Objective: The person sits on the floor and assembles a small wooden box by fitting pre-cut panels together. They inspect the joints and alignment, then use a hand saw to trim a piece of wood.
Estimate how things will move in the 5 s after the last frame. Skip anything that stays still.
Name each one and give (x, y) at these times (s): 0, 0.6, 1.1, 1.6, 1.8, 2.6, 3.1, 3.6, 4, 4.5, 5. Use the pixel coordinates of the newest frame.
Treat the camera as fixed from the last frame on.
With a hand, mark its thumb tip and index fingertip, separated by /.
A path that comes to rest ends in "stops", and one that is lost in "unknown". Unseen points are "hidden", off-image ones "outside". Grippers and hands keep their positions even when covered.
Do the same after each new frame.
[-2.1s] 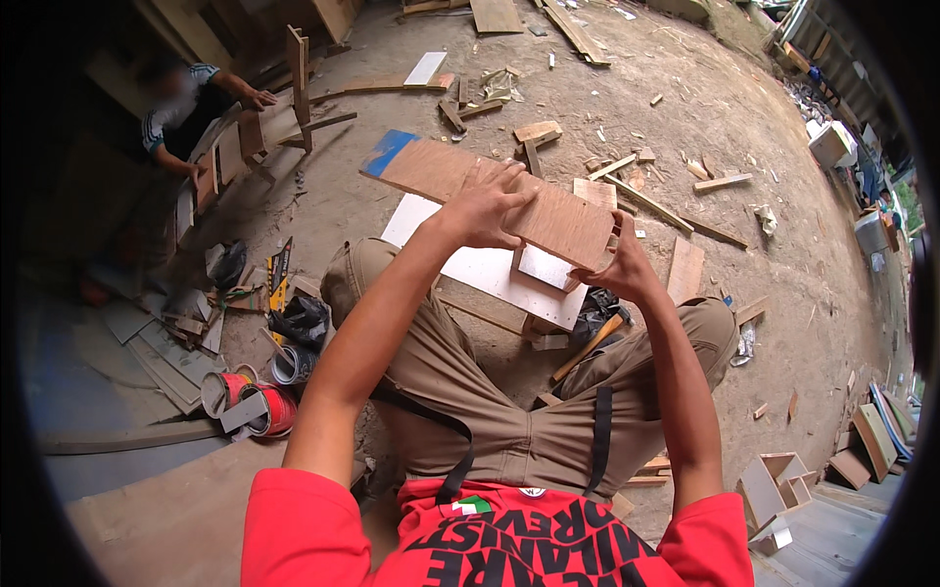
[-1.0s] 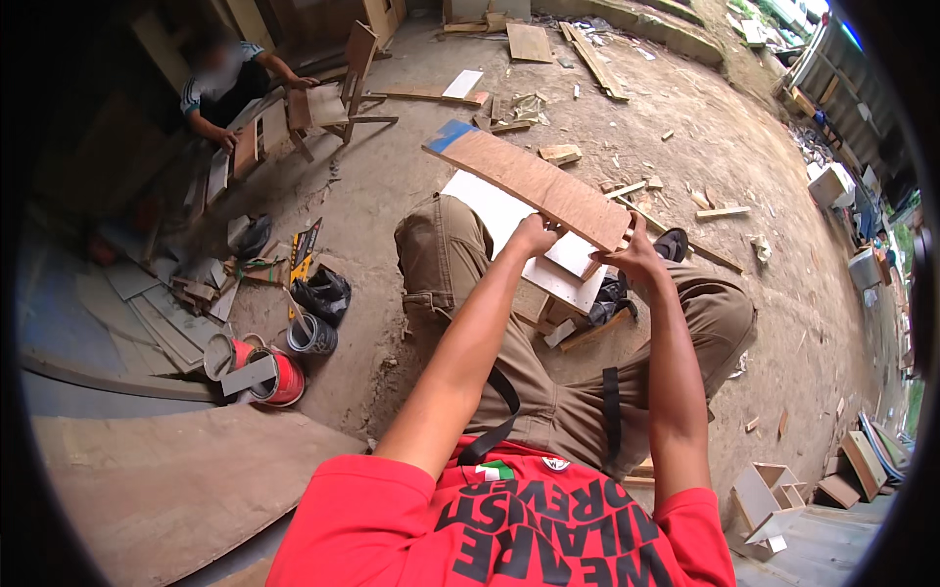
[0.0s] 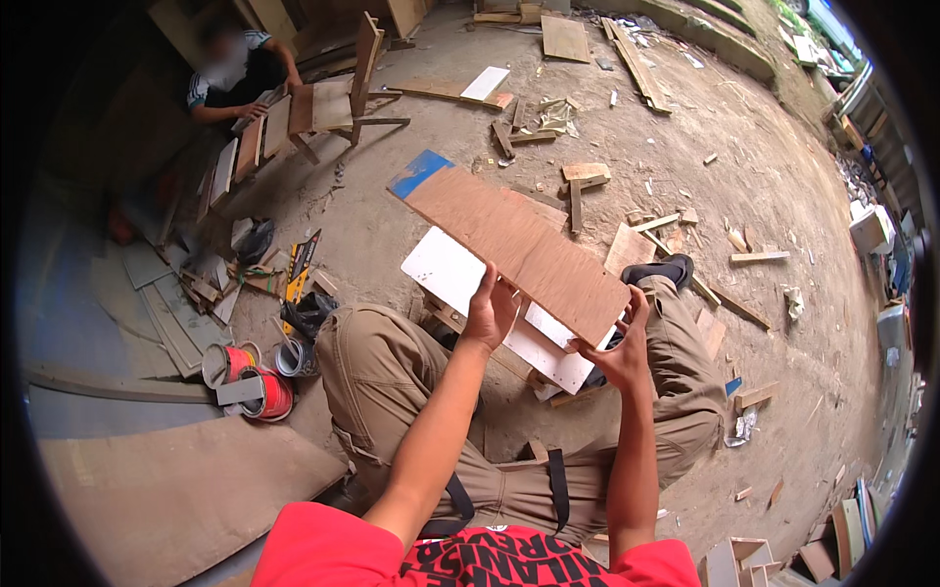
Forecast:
left hand: (490, 263)/(517, 250) (559, 304)/(549, 271) (551, 298)/(548, 270) (556, 293)/(554, 260) (541, 295)/(550, 272) (539, 277)/(550, 261) (535, 275)/(545, 268) (566, 317)/(558, 274) (550, 297)/(543, 268) (550, 295)/(550, 265) (548, 289)/(546, 266)
right hand: (571, 343)/(631, 283) (580, 336)/(634, 275) (586, 342)/(632, 267) (583, 343)/(634, 269) (586, 343)/(637, 271) (577, 340)/(631, 270) (585, 343)/(624, 272) (587, 344)/(626, 274) (589, 343)/(610, 281) stops

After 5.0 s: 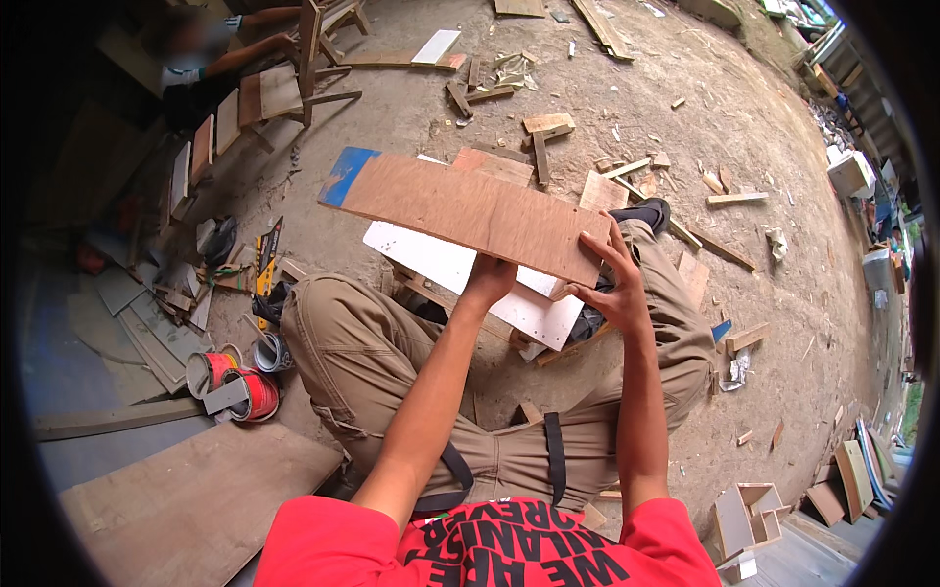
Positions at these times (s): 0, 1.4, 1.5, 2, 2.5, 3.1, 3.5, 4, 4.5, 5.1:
left hand: (518, 244)/(513, 220) (540, 269)/(528, 231) (541, 268)/(528, 228) (540, 260)/(533, 228) (540, 260)/(534, 230) (533, 261)/(529, 228) (522, 250)/(526, 227) (542, 279)/(531, 229) (492, 227)/(514, 210) (502, 239)/(515, 241)
right hand: (568, 292)/(583, 234) (572, 301)/(584, 240) (571, 303)/(583, 241) (567, 306)/(582, 243) (566, 303)/(582, 241) (568, 303)/(583, 242) (567, 303)/(583, 243) (567, 302)/(584, 242) (575, 291)/(591, 239) (575, 282)/(620, 222)

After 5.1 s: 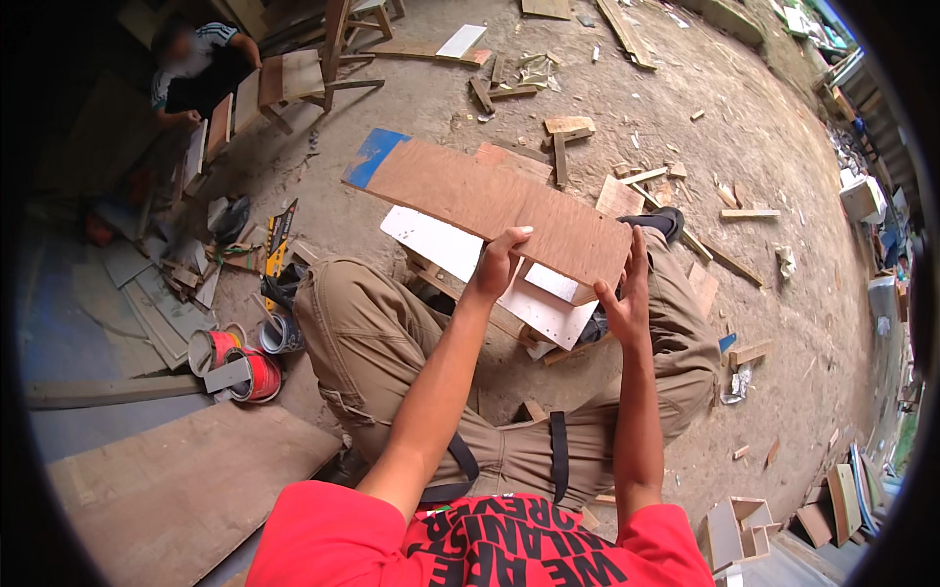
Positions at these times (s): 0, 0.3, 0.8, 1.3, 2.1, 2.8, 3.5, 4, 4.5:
left hand: (521, 235)/(534, 238) (523, 234)/(537, 239) (525, 230)/(542, 232) (526, 231)/(542, 232) (520, 226)/(541, 226) (547, 245)/(549, 231) stops
right hand: (592, 283)/(638, 228) (594, 281)/(639, 228) (590, 287)/(641, 232) (593, 276)/(638, 227) (581, 294)/(636, 232) stops

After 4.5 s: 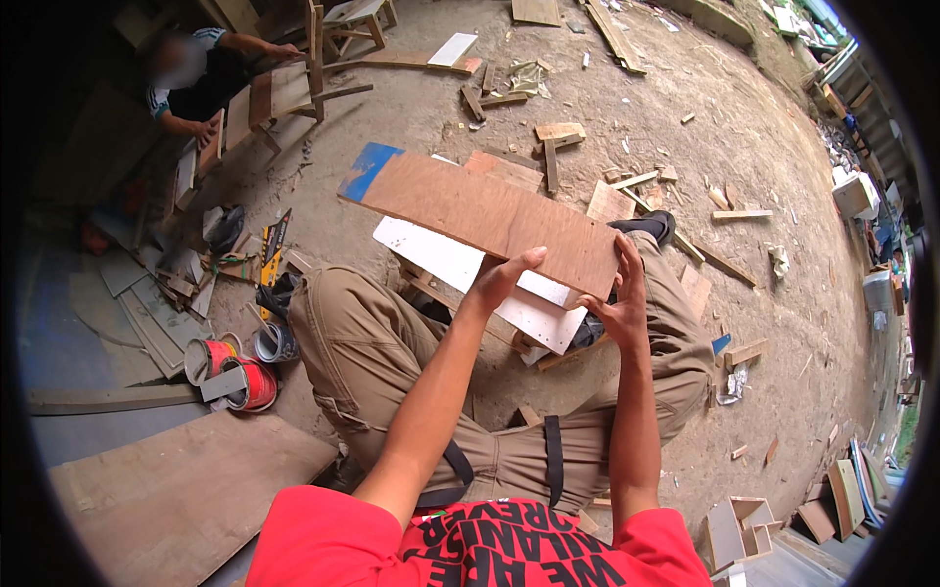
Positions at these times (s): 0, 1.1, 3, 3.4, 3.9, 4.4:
left hand: (539, 254)/(538, 235) (539, 252)/(543, 244) (542, 255)/(548, 243) (540, 250)/(547, 239) (495, 236)/(516, 213) (517, 242)/(532, 228)
right hand: (576, 300)/(621, 236) (601, 244)/(625, 225) (597, 269)/(628, 234) (589, 273)/(631, 224) (588, 271)/(624, 225) (564, 293)/(632, 228)

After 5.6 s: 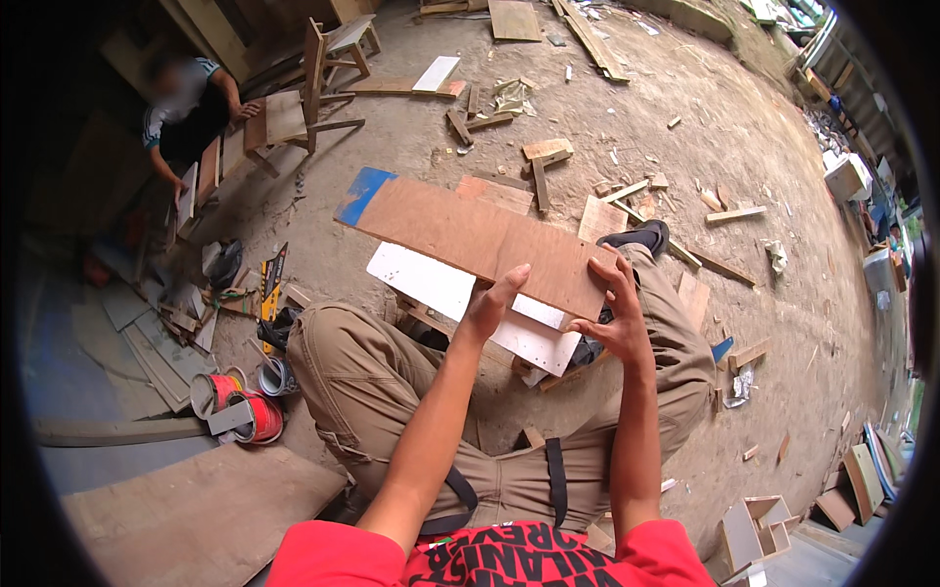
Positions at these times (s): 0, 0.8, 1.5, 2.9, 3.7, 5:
left hand: (519, 266)/(531, 256) (385, 228)/(350, 237) (501, 306)/(549, 225) (510, 251)/(497, 161) (521, 299)/(559, 228) (507, 299)/(560, 228)
right hand: (566, 327)/(592, 262) (566, 324)/(589, 260) (567, 324)/(587, 261) (569, 331)/(610, 248) (570, 330)/(610, 248) (565, 326)/(590, 256)

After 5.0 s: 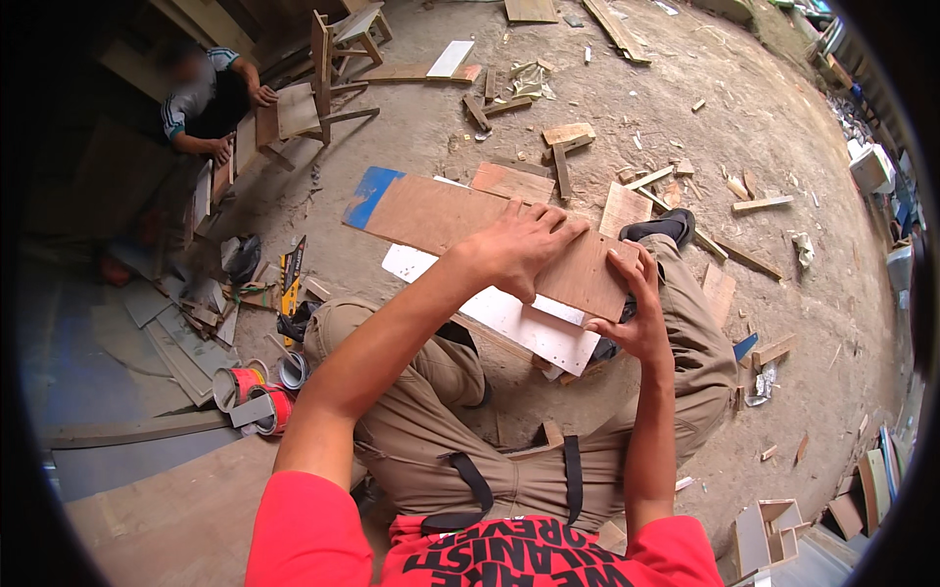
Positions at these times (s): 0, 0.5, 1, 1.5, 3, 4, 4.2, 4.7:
right hand: (585, 327)/(612, 254) (583, 326)/(607, 258) (583, 330)/(604, 260) (586, 335)/(606, 262) (585, 335)/(628, 249) (584, 314)/(626, 239) (584, 316)/(627, 239) (612, 267)/(630, 231)

